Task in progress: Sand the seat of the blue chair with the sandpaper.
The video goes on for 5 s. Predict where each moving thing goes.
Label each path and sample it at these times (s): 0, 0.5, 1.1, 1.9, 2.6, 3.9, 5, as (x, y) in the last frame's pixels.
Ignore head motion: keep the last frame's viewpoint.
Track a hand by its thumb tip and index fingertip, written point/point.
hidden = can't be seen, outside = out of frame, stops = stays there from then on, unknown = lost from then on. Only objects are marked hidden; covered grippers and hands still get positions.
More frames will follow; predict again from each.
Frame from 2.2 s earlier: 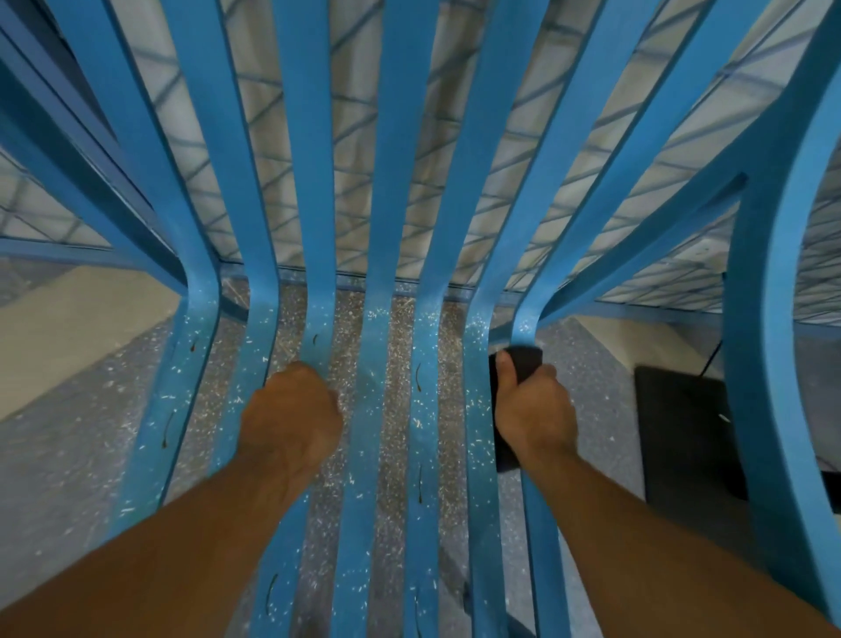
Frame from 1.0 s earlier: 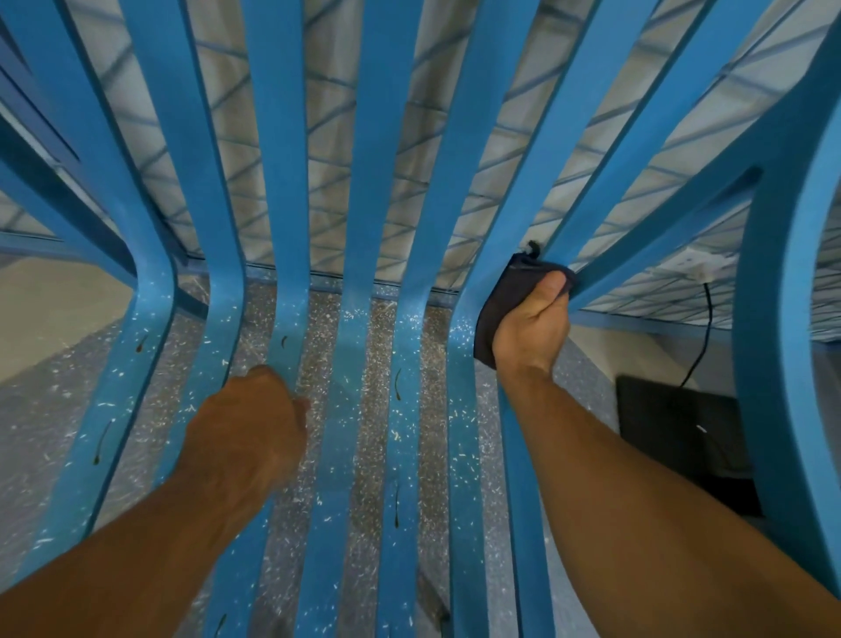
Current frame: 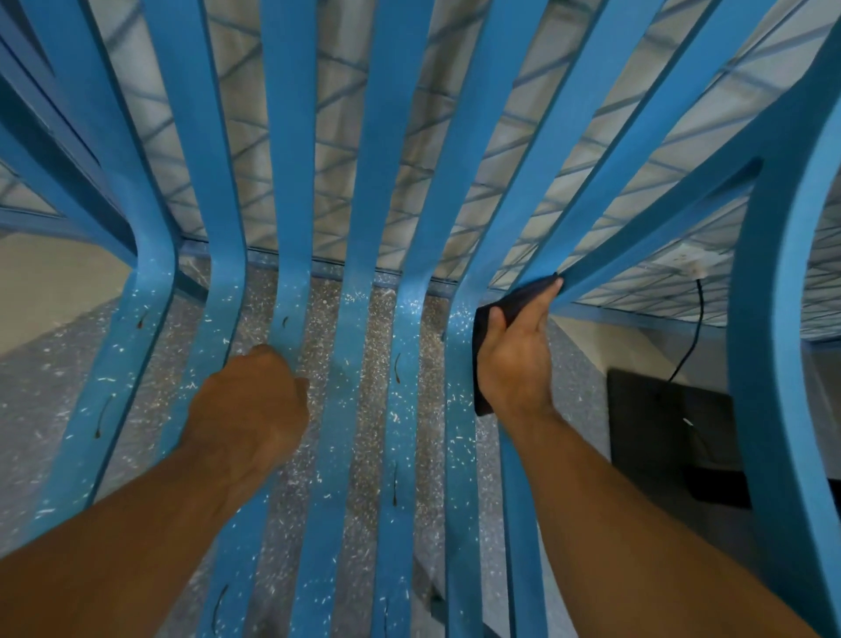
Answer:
dark sandpaper sheet: (502, 337) (499, 458) (507, 305) (499, 346) (501, 489) outside outside
left hand: (301, 366)/(274, 378) (304, 367)/(276, 381) (302, 368)/(269, 376) (295, 366)/(268, 374) (288, 386)/(269, 398) outside outside
right hand: (492, 308)/(559, 279) (485, 416)/(515, 432) (520, 268)/(537, 272) (506, 308)/(513, 321) (497, 445)/(519, 464) outside outside

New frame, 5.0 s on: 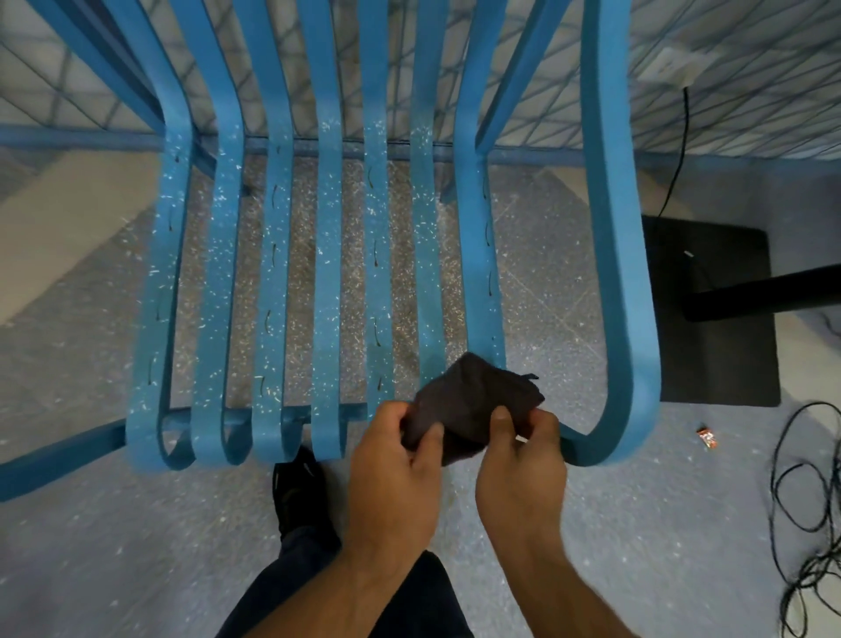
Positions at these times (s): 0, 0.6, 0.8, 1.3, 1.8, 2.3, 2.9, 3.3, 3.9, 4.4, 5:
dark sandpaper sheet: (473, 403) (425, 403) (419, 402) (418, 382) (418, 365) (417, 354) (418, 308) (418, 354) (418, 361) (419, 340) (418, 289)
left hand: (436, 422)/(431, 418) (413, 452)/(410, 469) (393, 453)/(393, 475) (317, 337)/(307, 327) (294, 295)/(248, 257) (283, 294)/(265, 313) (282, 308)/(268, 307) (285, 302)/(268, 309) (289, 295)/(268, 311) (303, 256)/(266, 253) (289, 255)/(272, 262)
right hand: (499, 405)/(504, 398) (421, 385)/(445, 387) (414, 382)/(442, 380) (412, 347)/(441, 357) (413, 328)/(441, 342) (410, 311)/(436, 331) (405, 296)/(439, 311) (397, 334)/(447, 313) (406, 325)/(437, 331) (403, 305)/(438, 316) (414, 251)/(438, 262)

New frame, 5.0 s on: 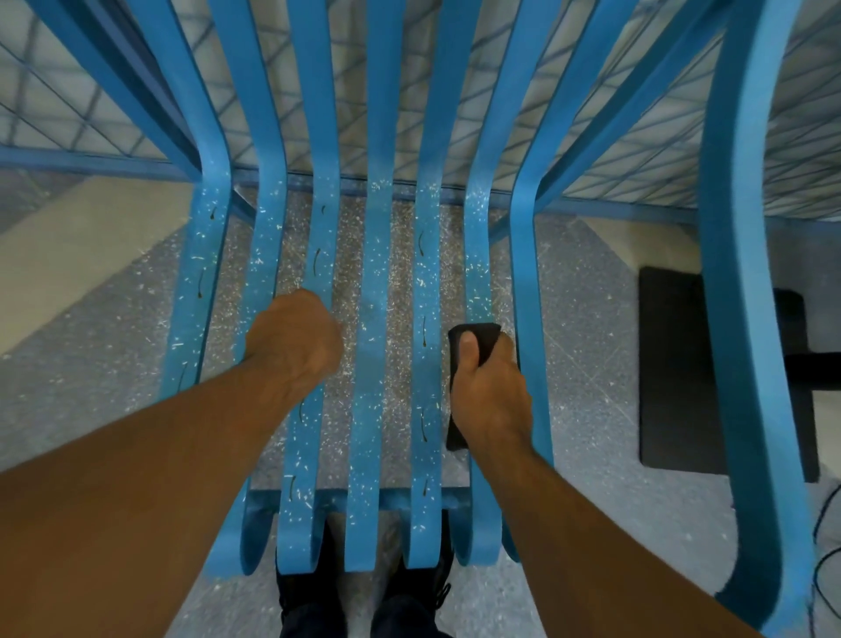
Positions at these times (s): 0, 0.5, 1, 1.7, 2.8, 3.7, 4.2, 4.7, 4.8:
dark sandpaper sheet: (468, 371) (465, 340) (465, 301) (464, 270) (471, 160) (464, 210) (461, 244) (464, 311) (463, 281)
left hand: (328, 328)/(310, 338) (338, 320)/(314, 341) (338, 316)/(312, 334) (336, 241)/(319, 254) (346, 228)/(326, 245) (341, 235)/(323, 254) (336, 246)/(323, 258) (337, 246)/(318, 248) (333, 248)/(318, 248)
right hand: (468, 333)/(489, 339) (454, 320)/(502, 289) (453, 285)/(494, 263) (456, 247)/(496, 218) (499, 130)/(499, 150) (464, 167)/(480, 185) (459, 204)/(476, 222) (458, 273)/(476, 290) (458, 237)/(475, 256)

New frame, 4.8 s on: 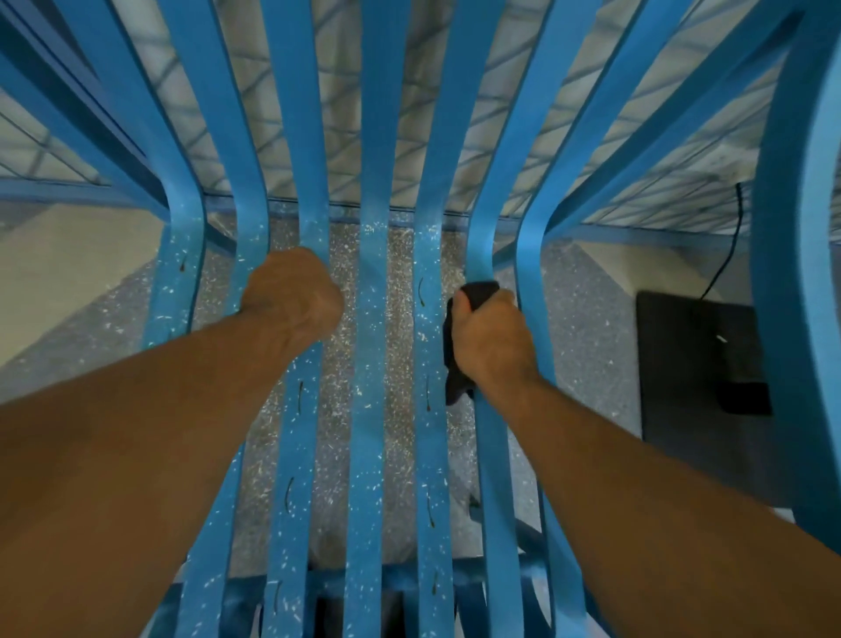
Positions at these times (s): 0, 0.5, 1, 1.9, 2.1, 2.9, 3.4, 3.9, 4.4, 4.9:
dark sandpaper sheet: (468, 332) (478, 487) (482, 540) outside outside outside outside outside (420, 619) (418, 574)
left hand: (323, 298)/(305, 298) (328, 295)/(306, 303) (321, 484)/(284, 474) outside outside outside/(393, 625) outside/(390, 611) outside/(334, 605) (271, 478)/(256, 440) (287, 435)/(263, 390)
right hand: (461, 285)/(480, 303) (467, 467)/(486, 461) (467, 533)/(510, 498) outside/(527, 619) outside/(545, 626) outside outside outside/(444, 591) (398, 604)/(455, 549) (396, 557)/(469, 507)

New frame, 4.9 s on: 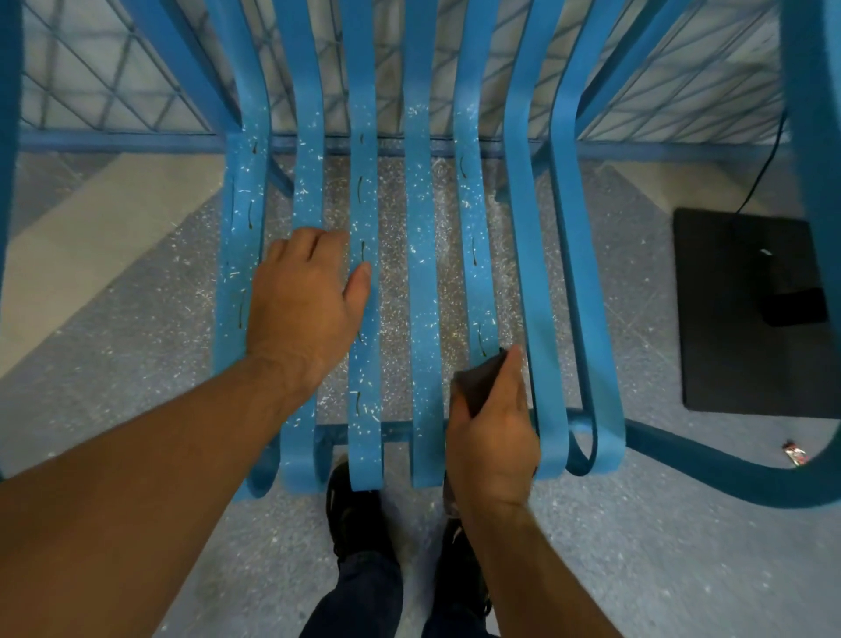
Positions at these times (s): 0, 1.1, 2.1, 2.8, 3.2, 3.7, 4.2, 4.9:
dark sandpaper sheet: (473, 397) (469, 368) (470, 351) (465, 308) (473, 329) (466, 275) (465, 273) (464, 253)
left hand: (360, 263)/(336, 233) (384, 239)/(345, 203) (325, 200)/(312, 219) (315, 230)/(308, 233) (318, 224)/(308, 231) (317, 224)/(310, 234) (322, 221)/(315, 228) (326, 217)/(312, 225)
right hand: (454, 384)/(515, 343) (460, 323)/(490, 348) (457, 310)/(483, 320) (458, 257)/(479, 285) (454, 321)/(502, 288) (454, 226)/(485, 244) (454, 222)/(485, 233) (461, 190)/(478, 216)

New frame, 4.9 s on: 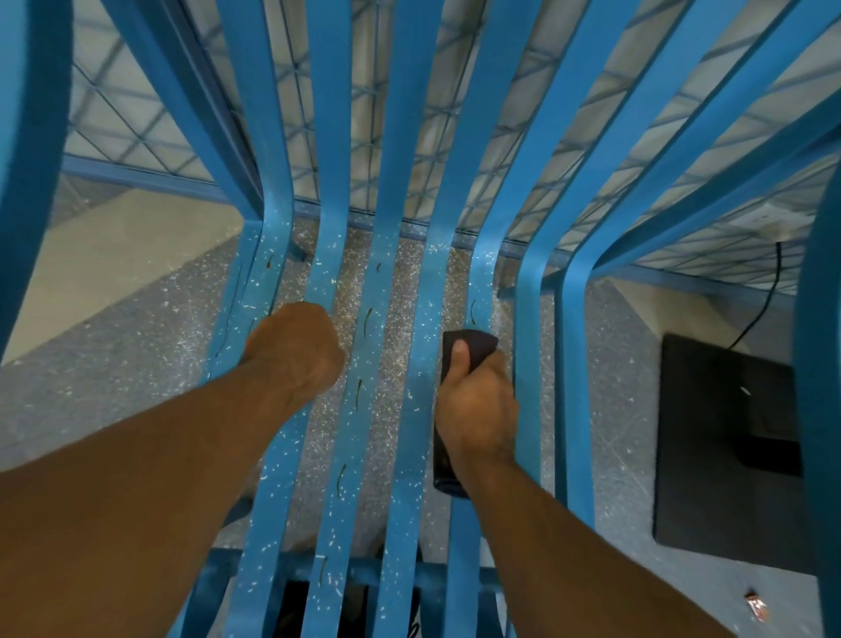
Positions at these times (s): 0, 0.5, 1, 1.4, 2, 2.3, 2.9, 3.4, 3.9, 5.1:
dark sandpaper sheet: (461, 400) (460, 394) (462, 396) (469, 328) (474, 301) (481, 275) (476, 310) (476, 281) (467, 340) (466, 374)
left hand: (328, 342)/(312, 345) (328, 330)/(311, 337) (328, 296)/(319, 302) (323, 303)/(314, 298) (324, 307)/(316, 301) (327, 300)/(317, 297) stops
right hand: (468, 342)/(481, 360) (462, 335)/(477, 360) (455, 347)/(490, 342) (463, 284)/(496, 280) (483, 243)/(495, 259) (478, 215)/(492, 230) (493, 251)/(495, 267) (469, 219)/(487, 238) (459, 286)/(482, 296) (484, 318)/(480, 344)

